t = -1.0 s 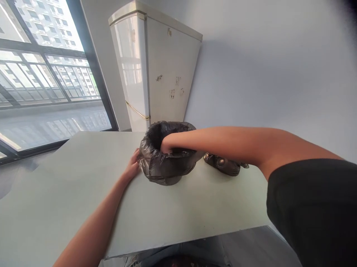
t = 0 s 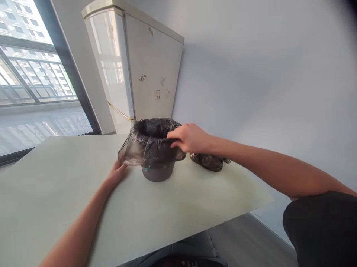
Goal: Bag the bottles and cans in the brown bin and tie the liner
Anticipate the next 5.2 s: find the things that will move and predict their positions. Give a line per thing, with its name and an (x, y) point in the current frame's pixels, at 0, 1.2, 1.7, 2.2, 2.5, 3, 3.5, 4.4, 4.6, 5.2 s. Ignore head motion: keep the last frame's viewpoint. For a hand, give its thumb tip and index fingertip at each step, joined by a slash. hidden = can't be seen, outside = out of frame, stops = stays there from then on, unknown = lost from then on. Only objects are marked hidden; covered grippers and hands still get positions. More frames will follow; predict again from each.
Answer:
brown plastic bin: (157, 159) (201, 135) (206, 139) (209, 145) stops
black bin liner: (153, 142) (202, 124) (208, 128) (215, 134) stops
black bag of recyclables: (209, 160) (209, 160) (209, 160) (209, 160) (218, 175) (170, 166) (148, 160) (147, 161) (147, 163) (152, 163)
right hand: (172, 144)/(172, 144) (212, 127)/(210, 126) (220, 134)/(217, 132) (240, 147)/(242, 137) (239, 172)/(236, 170) (183, 167)/(186, 173) (161, 165)/(168, 166) (163, 171)/(169, 165) (163, 172)/(168, 165) (170, 168)/(172, 165)

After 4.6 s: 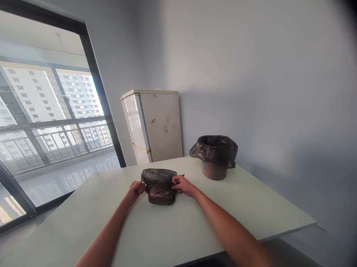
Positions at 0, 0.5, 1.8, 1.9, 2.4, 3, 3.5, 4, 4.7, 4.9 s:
black bag of recyclables: (160, 185) (163, 184) (160, 182) (162, 181) (166, 178) (163, 178) (161, 180) (162, 180) (167, 186) (166, 185)
left hand: (142, 180)/(135, 189) (158, 186)/(157, 178) (143, 181)/(147, 176) (142, 182)/(146, 179) (154, 182)/(157, 182) (155, 185)/(159, 182) (165, 198)/(165, 199) (157, 183)/(156, 187) (164, 203)/(167, 205) (162, 204)/(167, 193)
right hand: (171, 189)/(176, 183) (174, 182)/(177, 181) (174, 181)/(176, 182) (177, 174)/(179, 178) (178, 175)/(182, 176) (181, 172)/(182, 168) (169, 198)/(168, 199) (173, 196)/(172, 200) (172, 194)/(173, 195) (175, 188)/(171, 190)

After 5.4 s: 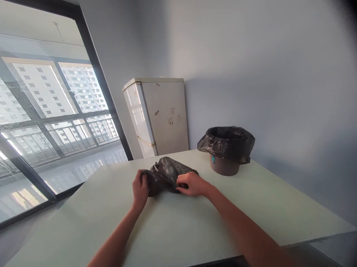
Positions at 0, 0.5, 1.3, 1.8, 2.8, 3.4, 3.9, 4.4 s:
left hand: (146, 175)/(148, 176) (160, 189)/(166, 188) (159, 181)/(160, 167) (154, 179)/(154, 164) (161, 187)/(167, 179) (154, 182)/(156, 173) (161, 185)/(171, 175) (172, 183)/(173, 174)
right hand: (179, 189)/(181, 191) (182, 191)/(175, 184) (188, 175)/(181, 159) (184, 178)/(178, 164) (182, 166)/(182, 167) (182, 170)/(185, 159) (178, 173)/(178, 173) (180, 181)/(173, 179)

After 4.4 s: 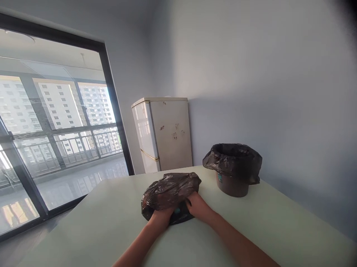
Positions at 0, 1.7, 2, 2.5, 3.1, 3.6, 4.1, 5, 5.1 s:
black bag of recyclables: (170, 196) (173, 189) (173, 189) (174, 193) (179, 199) (178, 201) (181, 204) (177, 202) (176, 203)
clear bottle with teal cap: hidden hidden (187, 193) (186, 199) (187, 196) (187, 202) (173, 209) (103, 194) (102, 196)
left hand: (179, 203)/(179, 193) (130, 187)/(118, 182) (127, 191)/(115, 185) (128, 190)/(110, 186) (173, 220)/(177, 217) (177, 212)/(177, 191) (182, 215)/(174, 192) (117, 186)/(98, 185) (116, 186)/(97, 186)

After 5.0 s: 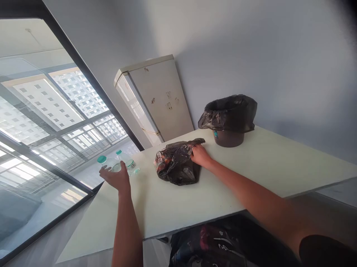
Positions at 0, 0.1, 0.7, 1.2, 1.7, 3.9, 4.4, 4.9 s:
black bag of recyclables: (177, 162) (177, 163) (177, 162) (177, 162) (177, 163) (185, 162) stops
clear bottle with teal cap: (113, 171) (113, 172) (120, 175) stops
left hand: (122, 162)/(106, 165) (122, 163)/(105, 166) (123, 164)/(108, 166) (123, 165)/(107, 167) (125, 162)/(118, 161) (169, 162)/(167, 156) (165, 161)/(166, 163) (164, 163)/(161, 159)
right hand: (191, 153)/(189, 149) (191, 155)/(188, 151) (191, 157)/(187, 154) (189, 159)/(187, 158) (185, 156)/(188, 159) unknown

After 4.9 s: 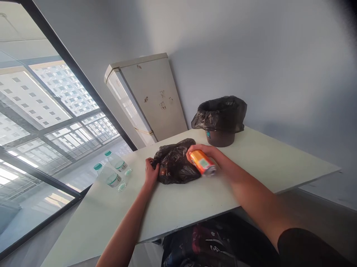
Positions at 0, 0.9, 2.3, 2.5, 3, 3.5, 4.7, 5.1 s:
orange soda can: (202, 162) (162, 165) (141, 160) stops
dented orange soda can: hidden hidden hidden hidden hidden hidden (189, 149) (180, 143)
left hand: (157, 163)/(154, 160) (166, 171)/(162, 157) (146, 163)/(138, 162) (145, 163)/(137, 162) (143, 163)/(135, 162) (165, 163)/(164, 157) (156, 167)/(158, 160) (155, 162)/(156, 157)
right hand: (190, 150)/(194, 158) (168, 165)/(165, 156) (182, 159)/(182, 157) (180, 158)/(184, 161) (181, 159)/(175, 153) (179, 164)/(173, 161) (193, 139)/(183, 146) (190, 142)/(181, 140)

